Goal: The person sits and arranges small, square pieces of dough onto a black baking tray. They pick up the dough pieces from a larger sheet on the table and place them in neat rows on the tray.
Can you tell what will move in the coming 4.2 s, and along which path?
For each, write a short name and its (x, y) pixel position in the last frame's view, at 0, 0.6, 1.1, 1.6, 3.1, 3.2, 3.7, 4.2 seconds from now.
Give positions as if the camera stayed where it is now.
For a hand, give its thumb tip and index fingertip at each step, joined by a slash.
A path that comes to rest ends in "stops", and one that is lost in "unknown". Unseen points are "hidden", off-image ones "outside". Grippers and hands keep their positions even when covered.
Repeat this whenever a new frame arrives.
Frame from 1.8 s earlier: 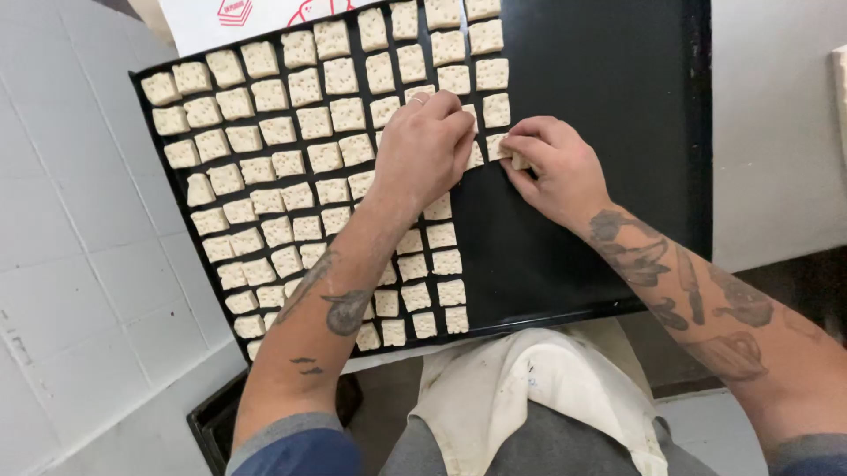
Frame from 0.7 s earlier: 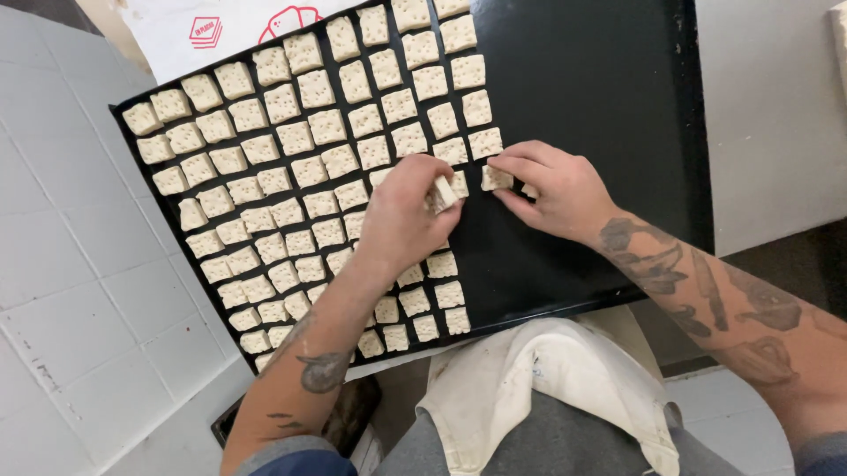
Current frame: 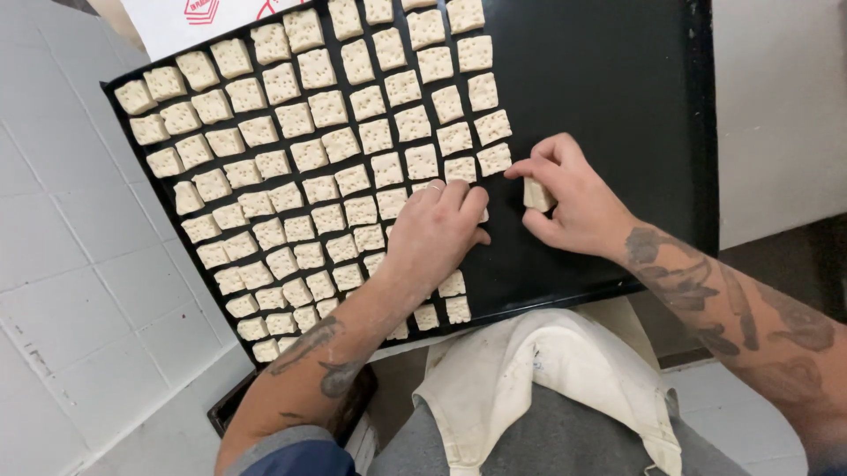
square dough piece: (536, 194) (500, 193) (506, 195) stops
left hand: (487, 240)/(473, 202) (464, 215)/(468, 201) (480, 253)/(482, 236) (482, 258)/(482, 237) outside outside outside outside
right hand: (530, 204)/(509, 170) (502, 207)/(499, 189) (514, 241)/(502, 218) (506, 248)/(497, 234) outside outside outside outside

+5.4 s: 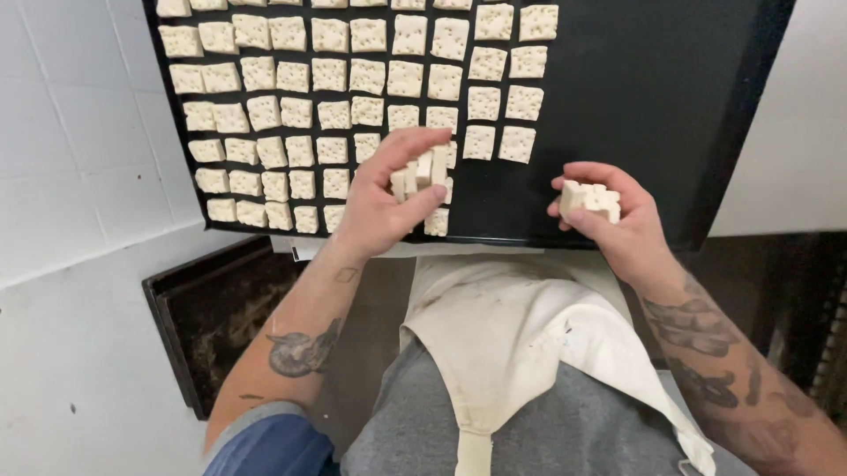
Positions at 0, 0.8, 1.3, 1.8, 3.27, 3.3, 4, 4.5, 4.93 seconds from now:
stack of dough squares: (421, 173) (483, 182) (480, 204) (460, 229) (473, 226) (474, 224) outside outside outside
stack of dough squares: (589, 201) (515, 192) (507, 214) (505, 235) (498, 230) (497, 230) outside outside outside
left hand: (444, 188)/(449, 130) (466, 193)/(482, 180) (477, 217)/(478, 209) (460, 248)/(467, 213) (467, 215)/(475, 210) (468, 215)/(476, 211) outside outside (732, 24)/outside
right hand: (566, 217)/(569, 170) (510, 190)/(509, 174) (507, 218)/(504, 203) (500, 245)/(500, 231) (507, 214)/(510, 210) (505, 219)/(511, 215) outside outside (709, 219)/(725, 157)

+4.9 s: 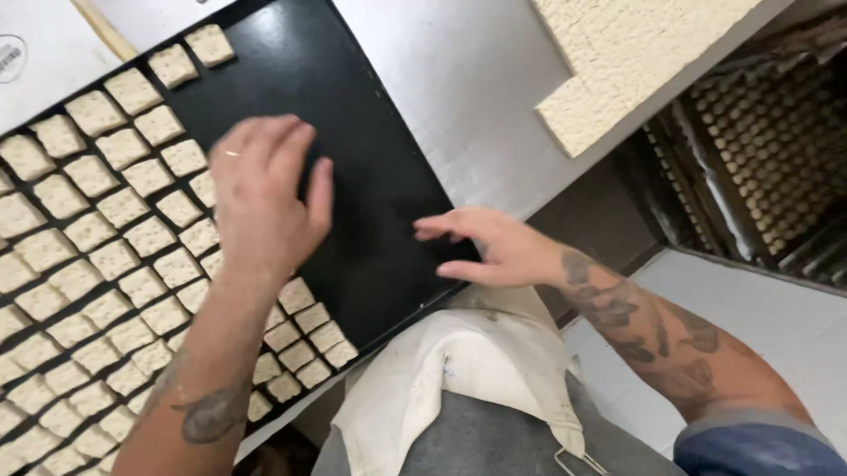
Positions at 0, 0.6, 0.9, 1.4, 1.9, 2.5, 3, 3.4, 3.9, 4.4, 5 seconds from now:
stack of dough squares: hidden (564, 120) (574, 128) (591, 140) (595, 147) outside outside outside (188, 122) (204, 101) (225, 149)
stack of dough squares: hidden (577, 111) (590, 116) (609, 129) (602, 146) outside outside outside (310, 79) (233, 88) (273, 121)
left hand: (330, 159)/(316, 127) (568, 130)/(555, 120) (581, 138)/(561, 120) (587, 151)/(581, 130) (587, 166)/(590, 130) outside outside outside (211, 125)/(184, 122) (208, 115)/(202, 125) (242, 162)/(221, 146)
right hand: (441, 264)/(419, 215) (572, 118)/(577, 107) (591, 126)/(574, 112) (610, 139)/(594, 120) (595, 167)/(582, 135) outside outside outside (307, 97)/(278, 60) (248, 91)/(245, 91) (279, 147)/(262, 100)

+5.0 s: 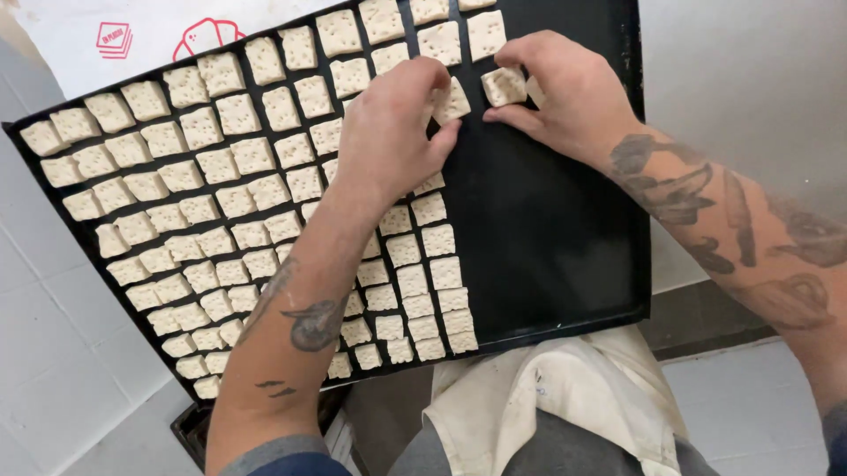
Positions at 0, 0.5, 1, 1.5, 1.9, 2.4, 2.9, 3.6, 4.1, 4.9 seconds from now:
stack of dough squares: (449, 100) (458, 90) (449, 143) (462, 136) (479, 175) (480, 170) (475, 163) (473, 175) stops
stack of dough squares: (506, 86) (486, 81) (501, 130) (522, 131) (508, 163) (504, 159) (509, 156) (513, 166) stops
left hand: (455, 119)/(446, 96) (452, 106)/(454, 92) (467, 161)/(455, 139) (460, 161)/(470, 119) (486, 201)/(488, 158) (486, 193)/(478, 169) (475, 200)/(482, 163) outside outside outside
right hand: (489, 112)/(502, 58) (487, 92)/(489, 86) (502, 141)/(511, 131) (511, 158)/(514, 127) (512, 178)/(504, 156) (517, 172)/(508, 164) (518, 201)/(513, 159) outside outside outside

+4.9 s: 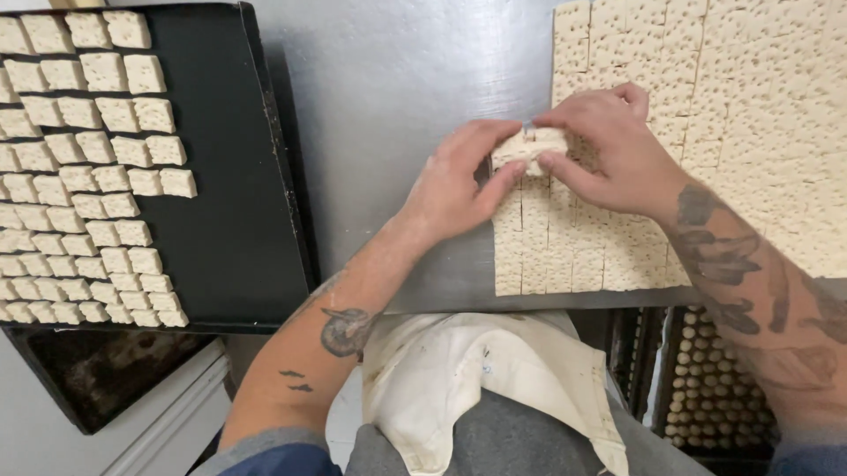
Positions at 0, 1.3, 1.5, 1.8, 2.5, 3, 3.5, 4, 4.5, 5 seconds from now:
stack of dough squares: (511, 151) (141, 218) (158, 202) (125, 239) (156, 233) (24, 322) outside outside outside (127, 365)
stack of dough squares: (547, 145) (212, 214) (203, 197) (214, 231) (192, 227) (353, 375) outside outside (458, 459) (322, 434)
left hand: (521, 165)/(521, 126) (159, 227)/(140, 216) (162, 215)/(157, 209) (136, 252)/(118, 211) (157, 235)/(151, 227) (58, 325)/(54, 305) outside outside outside/(214, 455) (152, 380)/(156, 350)
right hand: (542, 159)/(532, 125) (212, 221)/(190, 193) (211, 206)/(198, 199) (227, 237)/(189, 206) (196, 240)/(194, 230) (358, 372)/(359, 335) outside outside (450, 460)/(440, 420) (319, 445)/(312, 426)

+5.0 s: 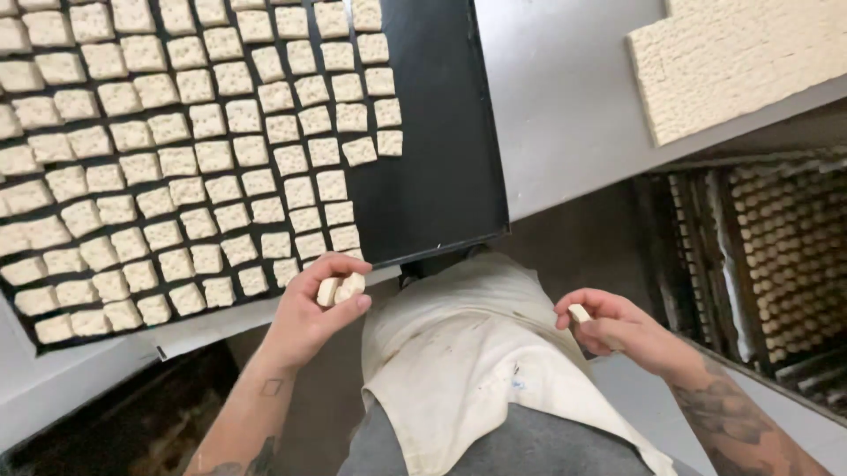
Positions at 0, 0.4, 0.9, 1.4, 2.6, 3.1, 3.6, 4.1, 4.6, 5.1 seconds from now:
stack of dough squares: (340, 290) (439, 200) (406, 158) (372, 172) hidden hidden hidden (324, 271) (341, 230) (357, 191)
stack of dough squares: (580, 315) (580, 195) (558, 154) (407, 177) hidden (824, 391) (556, 300) (515, 257) (479, 219) (448, 186)
left hand: (371, 303)/(367, 271) (472, 205)/(461, 177) (433, 164)/(426, 145) (366, 182)/(374, 177) (127, 68)/(130, 98) (622, 204)/(613, 234) (241, 402)/(242, 414) (349, 251)/(346, 246) (371, 155)/(372, 144) (353, 200)/(368, 173)
right hand: (579, 329)/(555, 321) (577, 212)/(556, 192) (558, 169)/(533, 142) (414, 186)/(409, 178) (839, 50)/outside (837, 335)/(832, 364) (511, 274)/(525, 287) (448, 192)/(448, 185) (408, 140)/(402, 135) (443, 207)/(429, 174)

